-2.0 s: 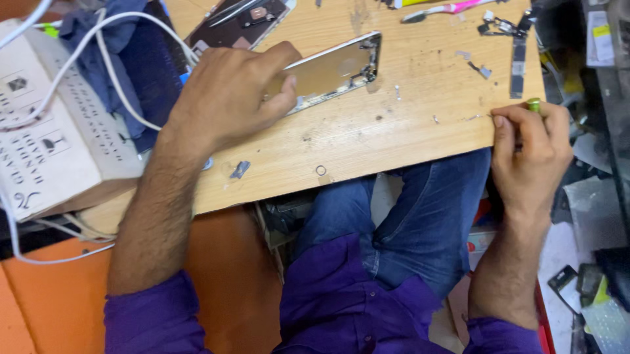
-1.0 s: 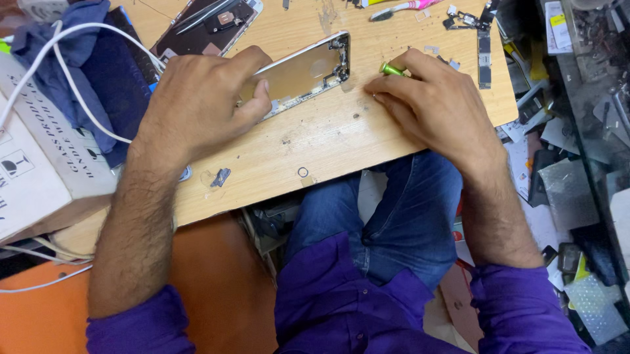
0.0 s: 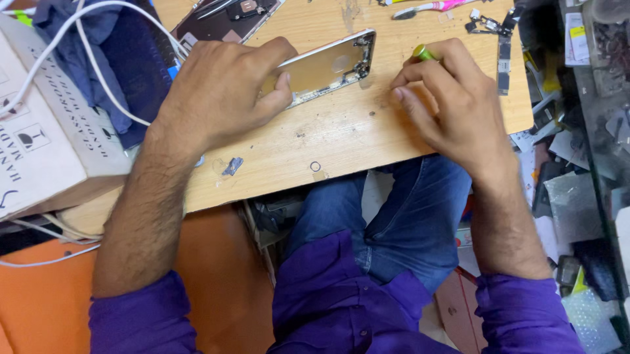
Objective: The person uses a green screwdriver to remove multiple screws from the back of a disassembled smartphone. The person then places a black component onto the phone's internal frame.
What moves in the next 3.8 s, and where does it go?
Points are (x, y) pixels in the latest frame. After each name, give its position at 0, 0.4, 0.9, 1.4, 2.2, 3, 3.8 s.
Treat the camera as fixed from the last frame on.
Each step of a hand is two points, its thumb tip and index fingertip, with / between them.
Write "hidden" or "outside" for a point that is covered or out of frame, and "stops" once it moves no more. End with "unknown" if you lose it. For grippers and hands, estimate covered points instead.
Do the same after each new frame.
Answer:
green screwdriver: (425, 56) (301, 90) (296, 95) (300, 100) (381, 91) (456, 78) (443, 76)
left hand: (280, 78)/(281, 61) (281, 71)/(291, 50) (280, 73)/(294, 53) (281, 73)/(293, 53) (279, 74)/(292, 51) (276, 85)/(290, 58) (279, 85)/(299, 66)
right hand: (397, 93)/(406, 81) (291, 117)/(297, 100) (286, 117)/(289, 105) (285, 116)/(287, 105) (382, 92)/(364, 56) (427, 78)/(524, 54) (420, 76)/(510, 40)

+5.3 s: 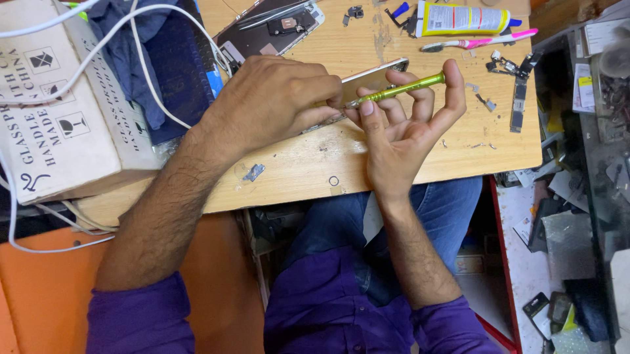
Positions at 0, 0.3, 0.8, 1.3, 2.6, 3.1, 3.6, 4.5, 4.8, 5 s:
green screwdriver: (392, 92) (392, 93) (391, 93) (395, 93) (408, 93) (358, 96) (353, 92) (342, 101) (329, 101) (330, 101)
left hand: (335, 120)/(324, 100) (336, 122)/(324, 100) (336, 123)/(323, 100) (333, 137)/(325, 97) (325, 110)/(336, 86) (326, 104)/(335, 50) (327, 99)/(331, 60) (321, 98)/(331, 60) (326, 97)/(331, 56) (318, 100)/(330, 57)
right hand: (370, 105)/(450, 75) (370, 106)/(451, 79) (364, 107)/(446, 80) (372, 104)/(453, 77) (379, 104)/(462, 82) (337, 116)/(385, 75) (336, 111)/(379, 69) (345, 96)/(361, 74) (334, 90)/(344, 74) (331, 88)/(349, 73)

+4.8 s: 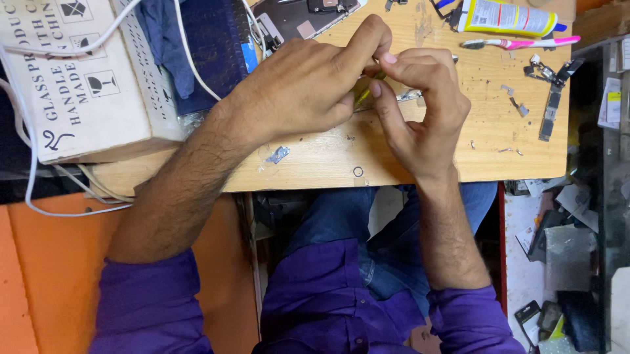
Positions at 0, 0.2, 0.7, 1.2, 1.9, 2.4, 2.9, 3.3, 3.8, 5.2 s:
gold smartphone back housing: (394, 87) (395, 87) (396, 87) (398, 85) (393, 84) (395, 86) (400, 84) (394, 85) (399, 89) (381, 86)
green screwdriver: (366, 91) (368, 91) (372, 87) (370, 90) (364, 86) (371, 85) (376, 83) (373, 83) (379, 89) (466, 101)
left hand: (360, 87)/(376, 43) (350, 88)/(374, 43) (348, 89)/(376, 43) (345, 86)/(371, 39) (348, 84)/(369, 37) (348, 86)/(369, 37) (349, 86)/(367, 39) (347, 87)/(364, 43) (367, 88)/(370, 43) (343, 91)/(356, 64)
right hand: (372, 80)/(389, 64) (369, 78)/(395, 64) (364, 75)/(395, 56) (369, 70)/(392, 56) (363, 73)/(388, 57) (363, 73)/(390, 54) (372, 73)/(401, 60) (362, 67)/(392, 53) (371, 74)/(407, 55) (434, 105)/(522, 94)

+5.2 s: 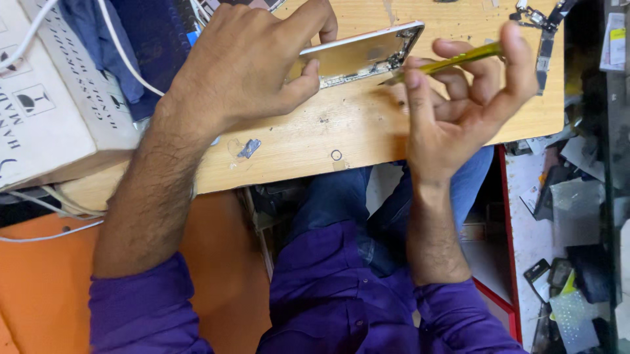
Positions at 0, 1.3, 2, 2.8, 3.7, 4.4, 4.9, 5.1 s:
gold smartphone back housing: (349, 57) (358, 54) (362, 51) (362, 51) (358, 53) (355, 54) (351, 53) (351, 49)
green screwdriver: (448, 63) (460, 46) (420, 48) (420, 56) (363, 61) (346, 59) (328, 67) (312, 65)
left hand: (308, 68)/(318, 35) (317, 60)/(329, 52) (341, 81)/(331, 59) (347, 78)/(335, 55) (323, 63)/(348, 17) (305, 67)/(349, 26) (294, 78)/(335, 16) (295, 84)/(319, 48)
right hand: (413, 72)/(510, 49) (441, 59)/(546, 26) (383, 60)/(502, 23) (377, 69)/(497, 48) (335, 83)/(398, 41) (326, 79)/(377, 41) (322, 70)/(346, 37) (320, 58)/(332, 33)

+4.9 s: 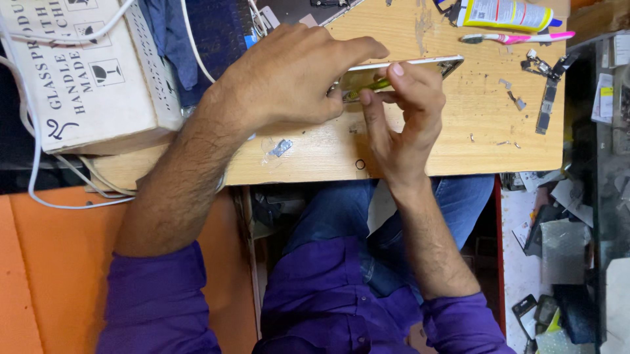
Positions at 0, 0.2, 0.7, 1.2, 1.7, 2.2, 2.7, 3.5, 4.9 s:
gold smartphone back housing: (390, 79) (389, 76) (392, 77) (394, 81) (395, 80) (392, 80) (397, 80) (392, 86) (448, 37)
green screwdriver: (370, 88) (357, 84) (353, 81) (362, 76) (360, 81) (363, 73) (364, 79) (358, 83) (548, 80)
left hand: (335, 94)/(380, 46) (334, 99)/(361, 71) (327, 94)/(363, 38) (325, 96)/(358, 43) (331, 94)/(362, 44) (326, 95)/(355, 40) (329, 97)/(362, 40) (333, 94)/(353, 44) (314, 11)/outside
right hand: (360, 90)/(394, 64) (363, 79)/(382, 59) (357, 68)/(373, 45) (357, 70)/(380, 50) (362, 75)/(382, 54) (356, 69)/(383, 47) (360, 70)/(381, 50) (353, 70)/(375, 49) (491, 43)/(497, 48)

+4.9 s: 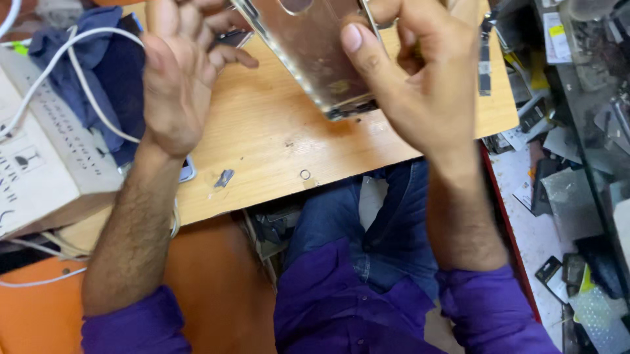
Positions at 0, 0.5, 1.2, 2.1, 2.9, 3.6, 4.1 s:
gold smartphone back housing: (313, 41) (296, 100) (304, 86) stops
green screwdriver: (417, 51) (319, 30) (489, 101) (456, 116) (389, 105) (338, 107) (391, 96)
left hand: (153, 65)/outside (296, 110)/(275, 32) (290, 99)/(296, 66) (291, 99)/(294, 68) (289, 92)/(286, 68) stops
right hand: (350, 34)/(363, 36) (311, 88)/(308, 74) (462, 100)/(470, 91) (451, 119)/(449, 109) (373, 109)/(380, 99) (340, 109)/(337, 98) (359, 92)/(362, 81)

